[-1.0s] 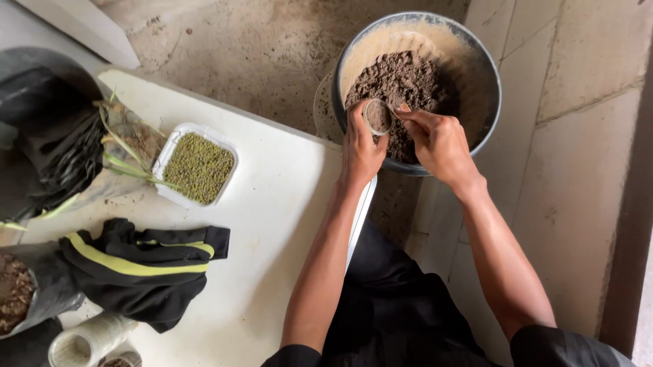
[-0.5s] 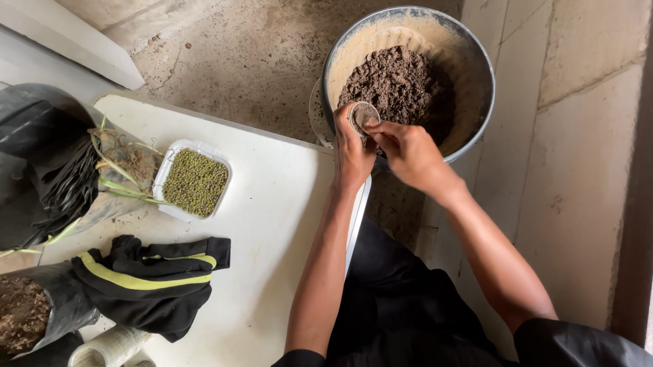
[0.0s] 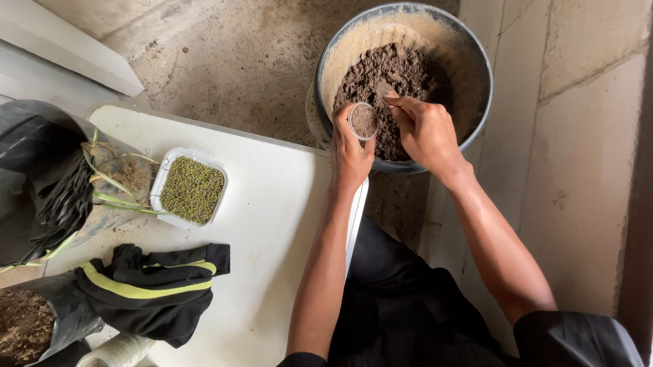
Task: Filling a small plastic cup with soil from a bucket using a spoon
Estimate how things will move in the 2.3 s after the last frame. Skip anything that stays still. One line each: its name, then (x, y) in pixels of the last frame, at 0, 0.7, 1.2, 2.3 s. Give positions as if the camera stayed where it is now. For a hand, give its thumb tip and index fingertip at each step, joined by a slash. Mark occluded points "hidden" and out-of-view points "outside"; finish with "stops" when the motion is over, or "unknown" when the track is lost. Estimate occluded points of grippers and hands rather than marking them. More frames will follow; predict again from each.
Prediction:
small clear plastic cup: (363, 121) (348, 114) (352, 113) (362, 119)
small clear plastic spoon: (387, 93) (389, 107) (390, 115) (361, 117)
left hand: (372, 131)/(353, 103) (369, 119)/(332, 96) (370, 119)/(335, 94) (380, 131)/(347, 108)
right hand: (395, 110)/(382, 105) (401, 123)/(407, 122) (395, 123)/(394, 123) (392, 133)/(372, 133)

